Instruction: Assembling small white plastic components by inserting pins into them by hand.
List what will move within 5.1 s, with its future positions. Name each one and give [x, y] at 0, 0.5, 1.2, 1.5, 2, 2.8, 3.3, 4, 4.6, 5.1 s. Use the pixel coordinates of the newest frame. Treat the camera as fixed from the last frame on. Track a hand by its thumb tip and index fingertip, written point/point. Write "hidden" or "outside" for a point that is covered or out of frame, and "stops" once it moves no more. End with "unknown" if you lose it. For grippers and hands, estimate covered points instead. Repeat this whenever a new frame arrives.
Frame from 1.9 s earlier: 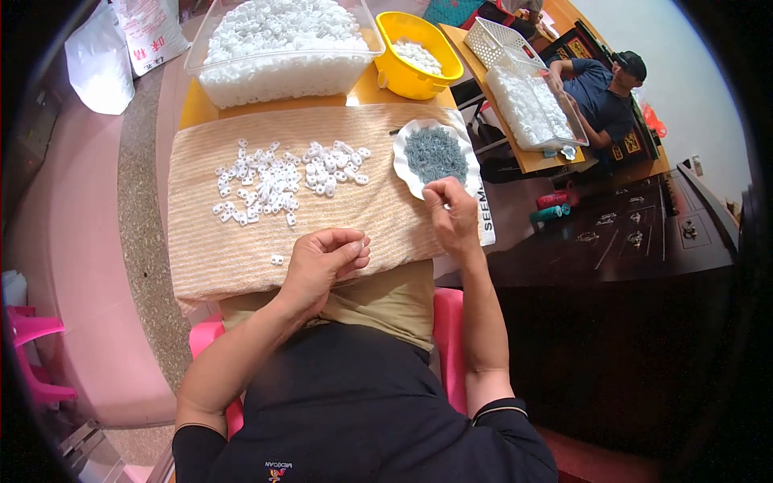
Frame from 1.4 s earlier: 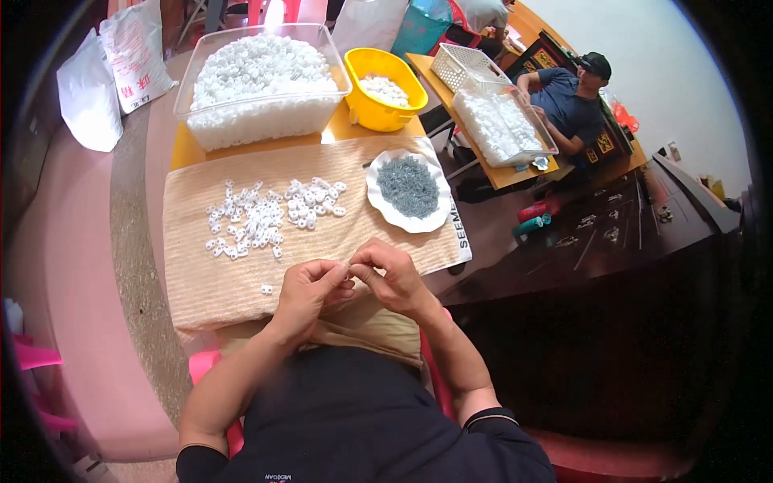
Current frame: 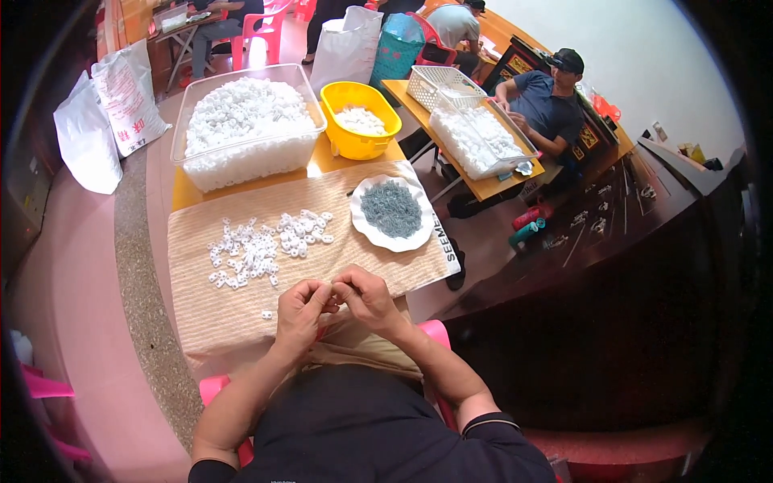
right hand: [336, 286]/[340, 287] [335, 286]/[334, 288] [331, 287]/[333, 287] [329, 290]/[330, 289] [330, 291]/[329, 293] [334, 287]/[333, 289] [341, 286]/[339, 290] [350, 293]/[345, 289] [341, 292]/[337, 290] [339, 290]/[336, 293]

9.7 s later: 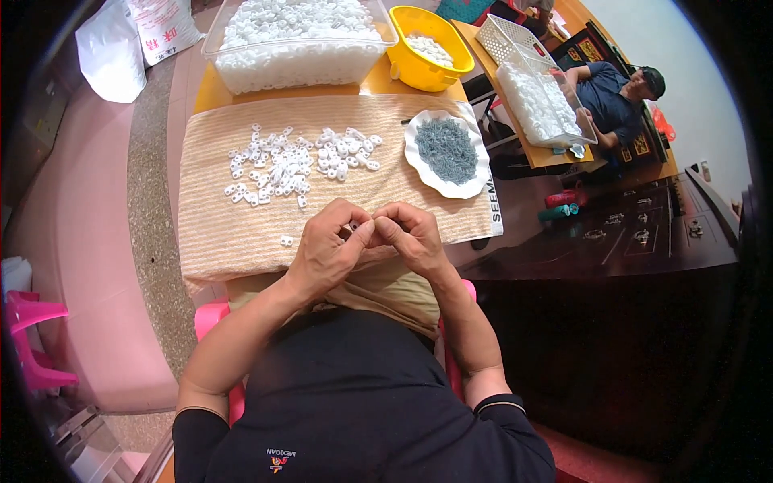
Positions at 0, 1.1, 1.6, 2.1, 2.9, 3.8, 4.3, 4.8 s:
small grey metal spring pin: hidden hidden [382, 209] [370, 185] [361, 191] stops
left hand: [368, 226]/[364, 225] [360, 218]/[356, 224] [350, 207]/[347, 209] [351, 205]/[347, 208] [364, 211]/[368, 218] [352, 212]/[355, 207] stops
right hand: [378, 222]/[373, 221] [373, 225]/[367, 229] [386, 209]/[382, 206] [374, 189]/[374, 183] [373, 211]/[368, 208] stops

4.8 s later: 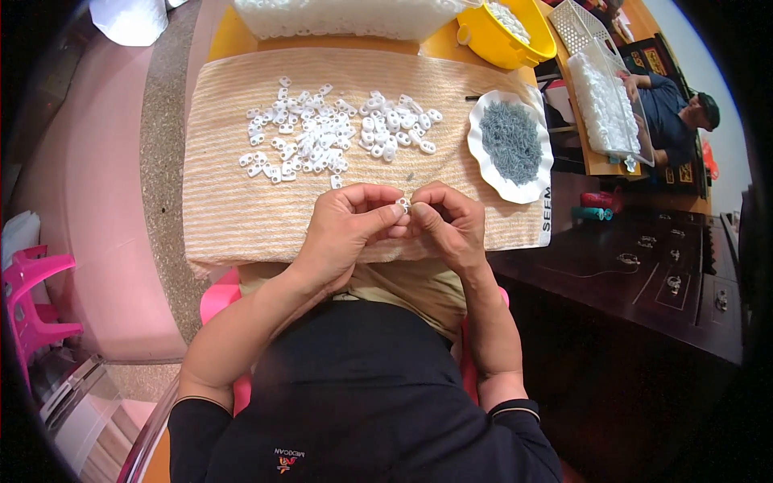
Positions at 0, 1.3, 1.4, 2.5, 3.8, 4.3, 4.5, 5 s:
white plastic oval housing: hidden hidden hidden hidden [423, 172] [416, 193] stops
right hand: [416, 206]/[413, 207] [413, 208]/[411, 209] [413, 208]/[411, 210] [427, 185]/[419, 188] [429, 184]/[425, 161] [418, 205]/[410, 180] stops

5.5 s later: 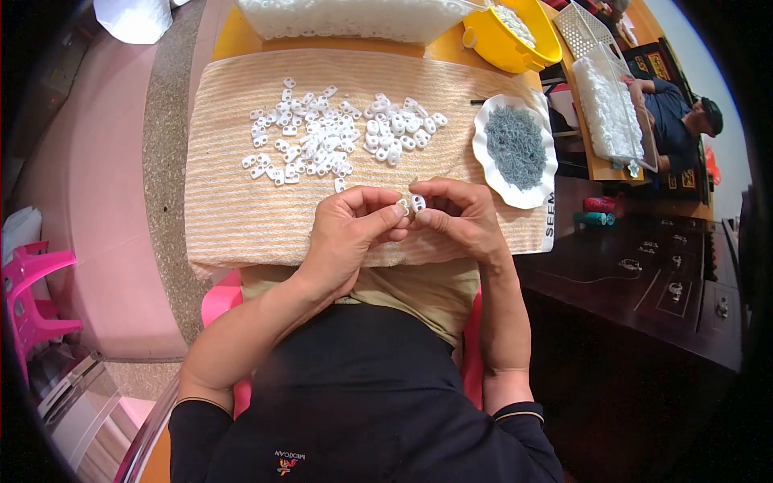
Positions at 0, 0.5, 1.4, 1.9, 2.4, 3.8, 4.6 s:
small white plastic insert with two holes: [405, 206] [405, 209] [404, 211] [406, 215] [408, 218] [415, 224] [423, 227]
white plastic oval housing: [418, 204] [413, 206] [414, 212] [415, 216] [417, 218] [423, 225] [429, 225]
left hand: [398, 208]/[400, 199] [399, 210]/[402, 202] [400, 211]/[402, 206] [399, 215]/[401, 209] [401, 218]/[404, 212] [409, 223]/[405, 221] [411, 225]/[409, 226]
right hand: [421, 217]/[413, 191] [415, 220]/[406, 194] [415, 224]/[407, 199] [416, 231]/[407, 205] [417, 232]/[411, 206] [417, 242]/[416, 211] [420, 240]/[421, 224]

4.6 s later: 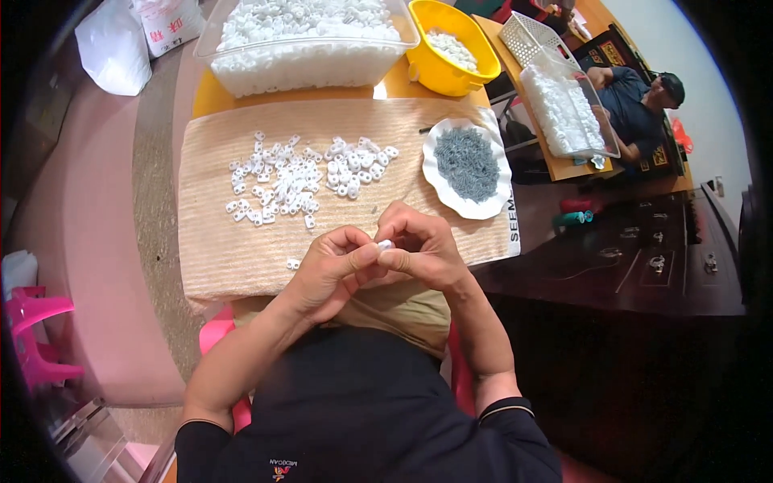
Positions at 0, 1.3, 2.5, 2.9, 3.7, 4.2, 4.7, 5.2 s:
left hand: [371, 245]/[370, 247] [372, 240]/[372, 244] [365, 234]/[366, 237] [367, 233]/[368, 236] [361, 230]/[362, 230] stops
right hand: [380, 257]/[379, 244] [443, 194]/[439, 192] [370, 191]/[369, 179] [360, 196]/[361, 187] [375, 184]/[376, 176] [352, 189]/[352, 182] [340, 187]/[345, 184] [346, 182]/[347, 180]

